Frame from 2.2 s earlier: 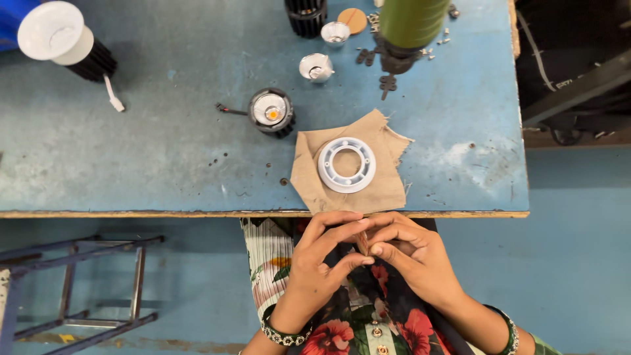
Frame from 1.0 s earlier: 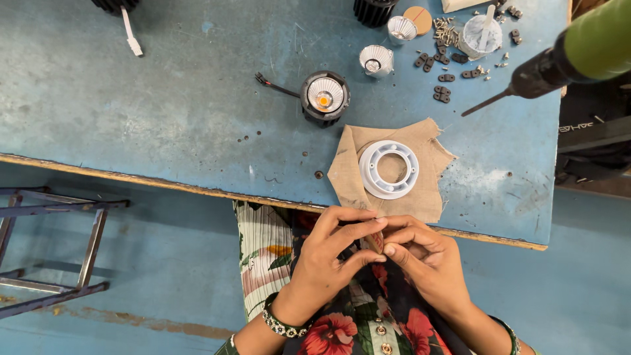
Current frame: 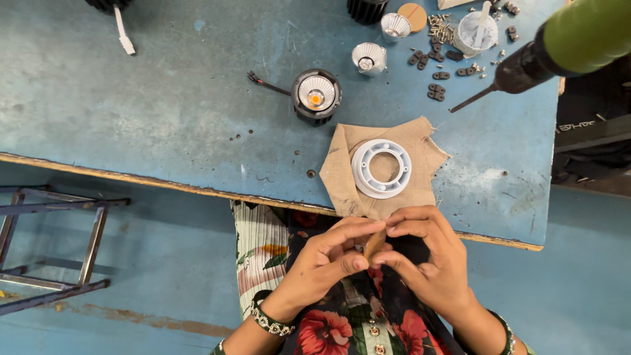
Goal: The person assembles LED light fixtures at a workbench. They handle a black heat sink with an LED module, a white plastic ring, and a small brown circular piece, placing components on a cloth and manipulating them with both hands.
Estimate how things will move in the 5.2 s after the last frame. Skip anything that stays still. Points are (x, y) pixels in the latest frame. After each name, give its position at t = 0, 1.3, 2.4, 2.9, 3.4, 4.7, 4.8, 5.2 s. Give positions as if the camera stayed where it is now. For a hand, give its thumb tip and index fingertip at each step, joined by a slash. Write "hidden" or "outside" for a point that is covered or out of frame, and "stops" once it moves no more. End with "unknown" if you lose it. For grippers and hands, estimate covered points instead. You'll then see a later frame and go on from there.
small brown paper-covered disc: (375, 245) (382, 261) stops
left hand: (364, 259)/(381, 224) (375, 281)/(388, 238) (379, 288)/(389, 246) stops
right hand: (376, 253)/(395, 229) (388, 247)/(398, 243) stops

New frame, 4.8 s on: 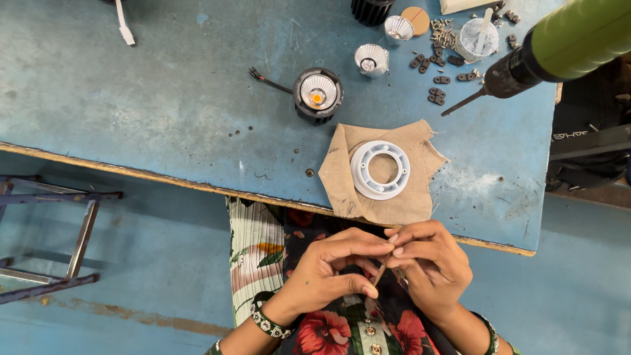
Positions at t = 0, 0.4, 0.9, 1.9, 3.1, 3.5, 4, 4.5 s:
left hand: (375, 289)/(388, 248) (375, 291)/(387, 248) (375, 293)/(388, 252) (373, 285)/(385, 246) (371, 280)/(384, 242) stops
right hand: (386, 253)/(398, 249) (387, 252)/(398, 250) (390, 252)/(398, 252) (392, 248)/(398, 247) (392, 248)/(398, 244) (391, 248)/(398, 246) (397, 244)/(406, 240) (390, 250)/(400, 245)

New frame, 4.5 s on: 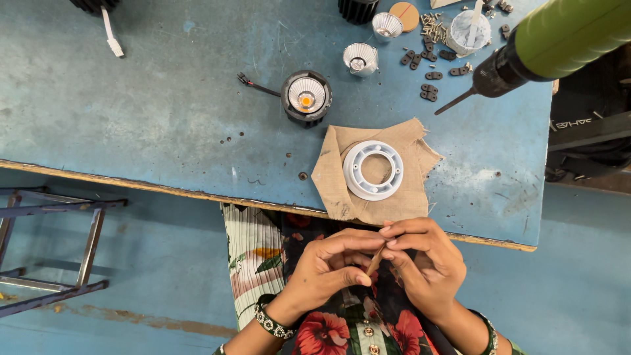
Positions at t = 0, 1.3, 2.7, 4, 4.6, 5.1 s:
small brown paper-covered disc: (376, 259) (379, 263) (376, 264) (366, 253) (369, 266) (367, 270)
left hand: (368, 278)/(379, 242) (372, 286)/(380, 253) (369, 281)/(380, 247) (350, 259)/(372, 230) (365, 282)/(382, 250) (360, 283)/(380, 257)
right hand: (386, 250)/(395, 244) (386, 250)/(391, 248) (389, 249)/(392, 248) (395, 243)/(384, 231) (389, 262)/(380, 260) (386, 268)/(377, 261)

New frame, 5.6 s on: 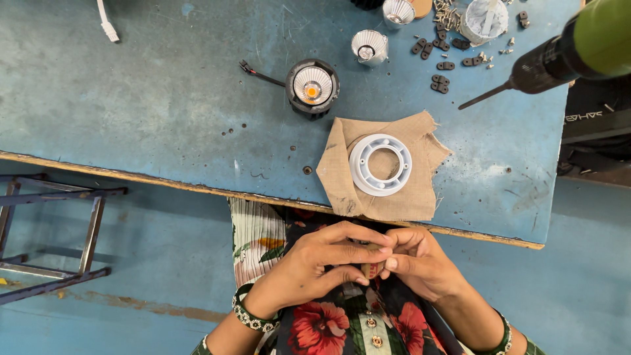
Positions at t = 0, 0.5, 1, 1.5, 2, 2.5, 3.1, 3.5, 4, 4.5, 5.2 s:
small brown paper-covered disc: (372, 265) (371, 265) (373, 266) (372, 266) (373, 268) (376, 266) (370, 258) (369, 262) (369, 263) (362, 253) (364, 259)
left hand: (364, 278)/(385, 254) (362, 276)/(386, 254) (360, 270)/(386, 258) (363, 271)/(385, 254) (361, 274)/(385, 259) (360, 271)/(385, 254) (361, 276)/(380, 245) (362, 277)/(382, 253) (359, 272)/(384, 253) (358, 270)/(369, 235) (356, 274)/(375, 248)
right hand: (391, 262)/(380, 254) (389, 261)/(379, 255) (391, 263)/(381, 256) (391, 260)/(378, 253) (387, 262)/(376, 259) (388, 258)/(378, 253) (385, 253)/(379, 256) (384, 257)/(376, 255) (382, 257)/(377, 254) (381, 255)/(371, 250) (378, 251)/(376, 251)

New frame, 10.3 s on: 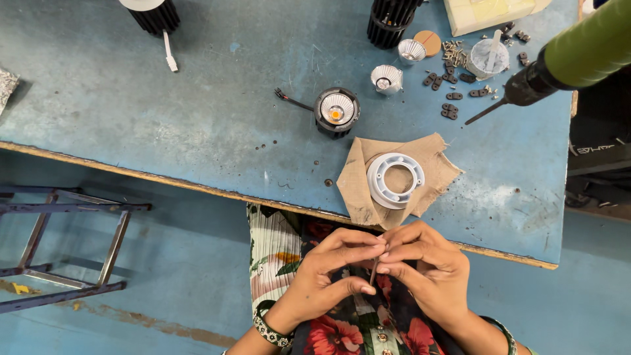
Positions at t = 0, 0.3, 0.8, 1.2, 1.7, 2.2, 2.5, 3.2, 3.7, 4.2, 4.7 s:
left hand: (371, 290)/(380, 250) (373, 292)/(382, 252) (373, 293)/(384, 252) (373, 293)/(385, 251) (371, 292)/(383, 251) (371, 294)/(382, 249) (371, 295)/(382, 252) (370, 289)/(383, 244) (372, 289)/(383, 250) (359, 277)/(382, 241) (350, 268)/(378, 236)
right hand: (381, 269)/(385, 259) (383, 270)/(387, 260) (385, 270)/(388, 263) (386, 268)/(390, 260) (382, 271)/(385, 264) (382, 270)/(386, 262) (380, 273)/(384, 265) (385, 268)/(386, 258) (381, 273)/(385, 265) (391, 268)/(401, 261) (394, 261)/(398, 245)

